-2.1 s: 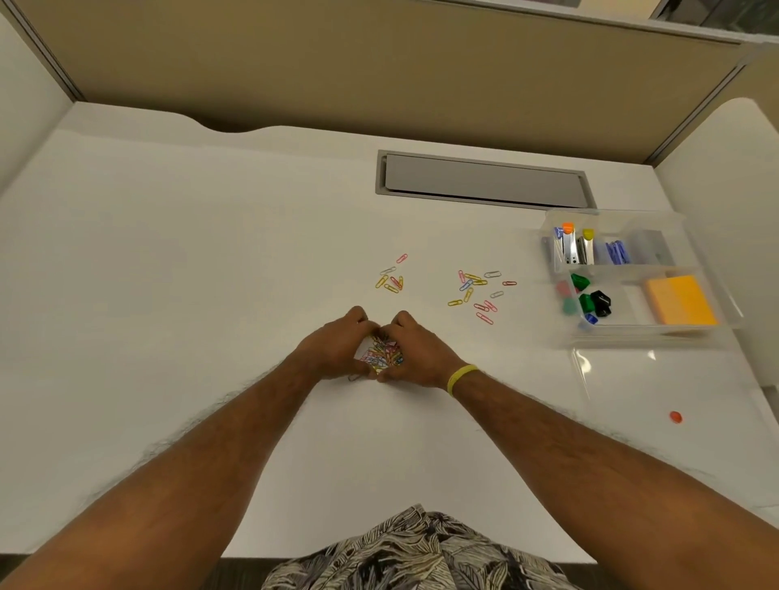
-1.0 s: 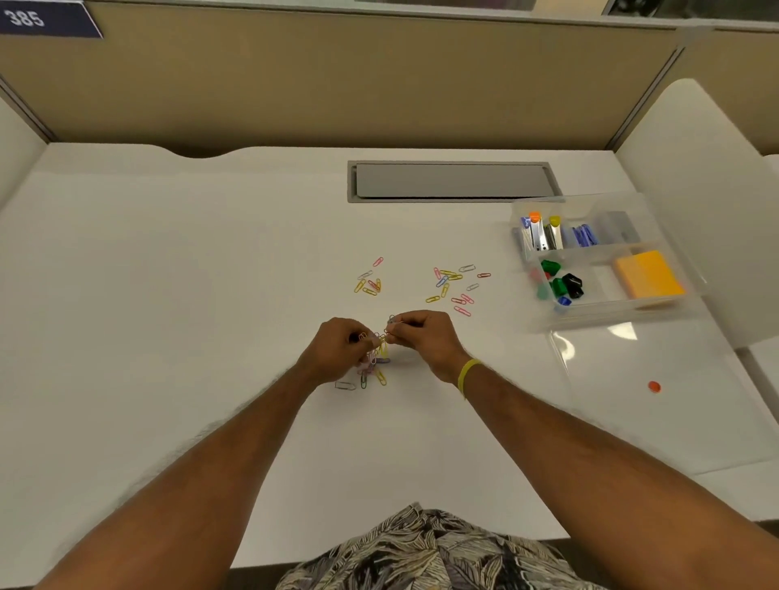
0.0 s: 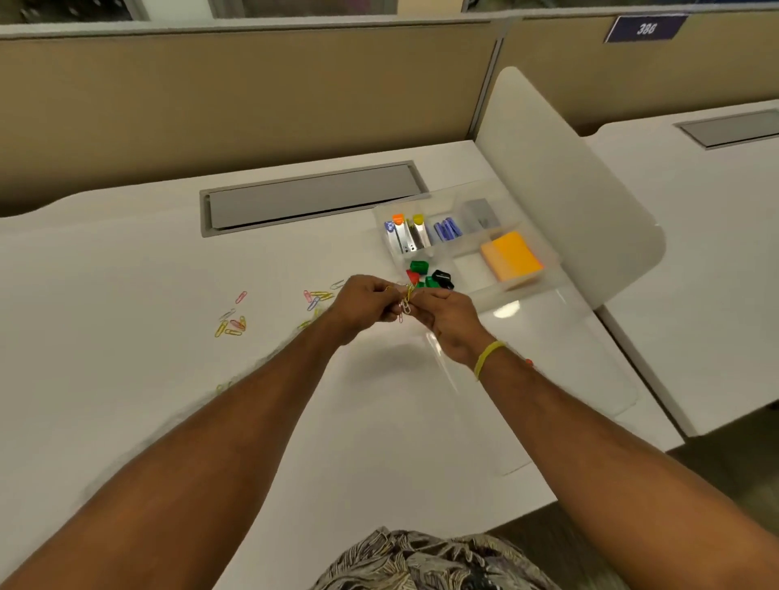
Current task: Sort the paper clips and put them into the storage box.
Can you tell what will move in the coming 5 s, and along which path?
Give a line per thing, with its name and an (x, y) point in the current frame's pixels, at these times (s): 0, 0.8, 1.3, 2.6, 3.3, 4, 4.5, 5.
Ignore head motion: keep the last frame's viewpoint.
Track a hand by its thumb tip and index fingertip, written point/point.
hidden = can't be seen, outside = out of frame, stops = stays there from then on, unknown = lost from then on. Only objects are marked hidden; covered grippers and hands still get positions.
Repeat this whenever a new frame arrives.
bunch of colored paper clips: (405, 302) (480, 271) stops
small bunch of colored paper clips: (241, 425) (241, 425) (241, 425) (241, 425) (243, 416) (239, 413) (237, 410) (244, 402)
left hand: (406, 287)/(409, 296) (474, 255)/(474, 252) (471, 277)/(467, 249) (244, 438)/(216, 385) (197, 452)/(192, 433) (232, 431)/(229, 390) (229, 412)/(227, 416) (233, 400)/(237, 406)
right hand: (414, 293)/(408, 290) (493, 266)/(490, 262) (470, 281)/(477, 256) (275, 433)/(284, 372) (248, 443)/(259, 402) (231, 437)/(236, 390) (242, 407)/(241, 408) (251, 400)/(249, 396)

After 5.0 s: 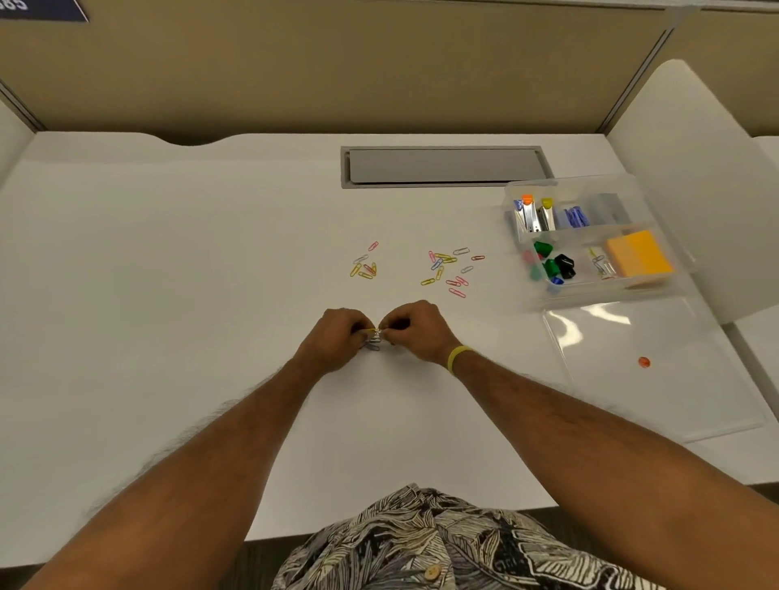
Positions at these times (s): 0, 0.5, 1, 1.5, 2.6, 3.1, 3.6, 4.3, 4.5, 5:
small bunch of colored paper clips: (375, 336) (440, 314) (541, 277) (607, 257) (603, 262) (603, 262) (603, 262) hidden hidden hidden
a few colored paper clips: hidden hidden hidden hidden hidden hidden (367, 345) (364, 347) (365, 347) (381, 337)
left hand: (369, 331)/(371, 337) (426, 309)/(428, 315) (527, 262)/(524, 266) (605, 241)/(599, 243) (533, 310)/(514, 256) (421, 357)/(394, 301) (359, 358)/(349, 335) (360, 342)/(349, 343) (356, 343)/(346, 354) (342, 351)/(341, 347)
right hand: (385, 334)/(383, 330) (446, 310)/(445, 305) (551, 272)/(553, 268) (626, 254)/(628, 251) (531, 303)/(554, 250) (452, 343)/(467, 282) (396, 353)/(400, 321) (370, 349)/(379, 348) (373, 346)/(381, 345) (385, 344)/(388, 341)

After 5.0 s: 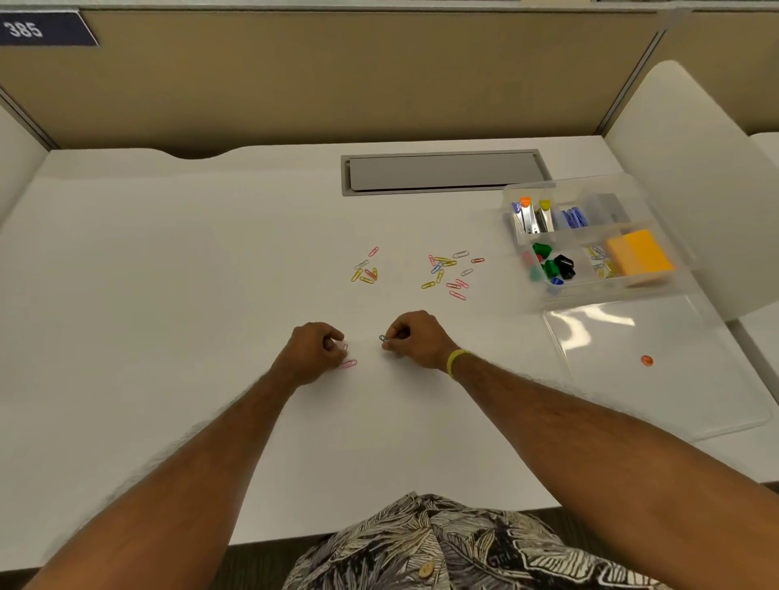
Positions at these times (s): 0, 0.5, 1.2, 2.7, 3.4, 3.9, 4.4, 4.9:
a few colored paper clips: (382, 339) (396, 347) (482, 303) hidden hidden hidden hidden hidden
left hand: (344, 354)/(343, 351) (351, 360)/(344, 364) (485, 293)/(483, 290) (537, 282)/(519, 243) (435, 301)/(420, 252) (438, 292)/(442, 256) (434, 279)/(440, 255) (444, 283)/(442, 252)
right hand: (386, 347)/(390, 343) (397, 354)/(397, 349) (488, 303)/(487, 305) (538, 272)/(554, 232) (452, 298)/(470, 250) (446, 296)/(450, 259) (451, 291)/(457, 269) (449, 285)/(449, 257)

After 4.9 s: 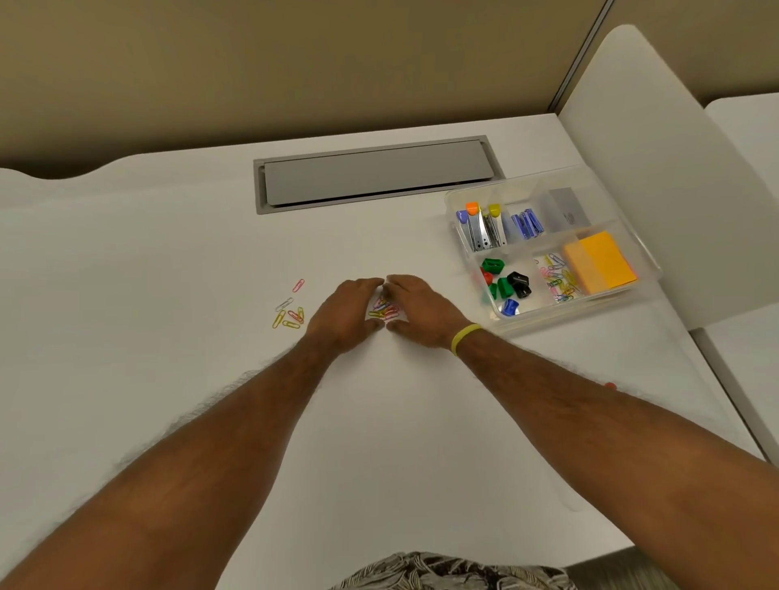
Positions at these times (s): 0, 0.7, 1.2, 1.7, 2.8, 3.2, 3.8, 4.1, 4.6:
bunch of yellow, pink and blue paper clips: (386, 310) (384, 303) (394, 300) (467, 275) (559, 275) stops
left hand: (384, 320)/(379, 281) (382, 305)/(386, 290) (389, 290)/(392, 281) (468, 259)/(465, 249) (548, 245)/(547, 232) (499, 314)/(474, 262) (380, 366)/(352, 307) (371, 329)/(362, 303) (383, 310)/(376, 304)
right hand: (389, 322)/(388, 285) (388, 304)/(387, 303) (402, 299)/(399, 293) (483, 280)/(479, 274) (589, 274)/(584, 263) (505, 312)/(526, 252) (406, 357)/(417, 287) (396, 336)/(408, 306) (392, 321)/(400, 312)

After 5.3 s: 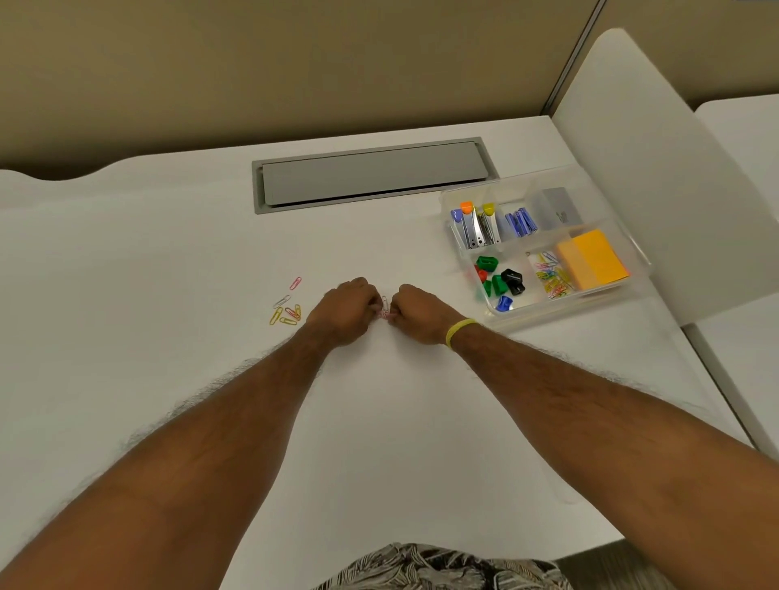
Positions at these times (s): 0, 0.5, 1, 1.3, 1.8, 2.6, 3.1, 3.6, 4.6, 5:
a few pink paper clips: (386, 309) (430, 279) (548, 261) (552, 266) hidden hidden hidden hidden hidden hidden
pink and silver paper clips: hidden hidden (375, 315) (375, 315) (375, 315) (377, 307) (416, 275) (495, 267) hidden hidden
left hand: (373, 304)/(372, 309) (384, 301)/(387, 299) (383, 301)/(380, 305) (374, 298)/(379, 301) (370, 295)/(374, 293) (372, 295)/(371, 297) (404, 280)/(407, 289) (487, 271)/(492, 279) (402, 321)/(381, 275) (332, 365)/(307, 315)
right hand: (392, 314)/(402, 319) (431, 283)/(442, 294) (553, 258)/(553, 269) (564, 260)/(560, 258) (421, 297)/(422, 294) (371, 318)/(384, 320) (418, 284)/(422, 282) (497, 268)/(490, 265) (463, 304)/(485, 247) (368, 344)/(374, 279)

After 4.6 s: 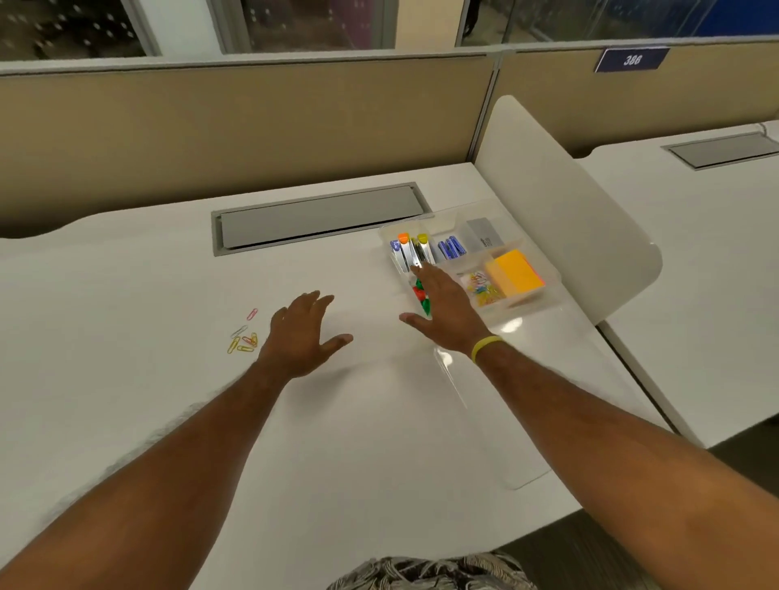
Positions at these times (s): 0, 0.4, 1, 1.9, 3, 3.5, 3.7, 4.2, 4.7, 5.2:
bunch of yellow and pink paper clips: (243, 339) (243, 339) (243, 339) (243, 337) (207, 339) (214, 343) (214, 344) (231, 348) (300, 341) (357, 350)
left hand: (346, 336)/(327, 298) (284, 382)/(261, 340) (243, 353)/(223, 324) (237, 337)/(233, 344) (210, 325)/(213, 326) (204, 336)/(223, 337) (222, 343)/(209, 359) (232, 352)/(221, 360) (285, 321)/(298, 314) (320, 301)/(348, 306)
right hand: (398, 315)/(413, 266) (316, 359)/(319, 300) (256, 360)/(258, 311) (253, 332)/(255, 332) (255, 314)/(261, 317) (240, 318)/(259, 314) (244, 319)/(257, 320) (267, 330)/(270, 329) (306, 335)/(295, 334) (364, 322)/(342, 335)

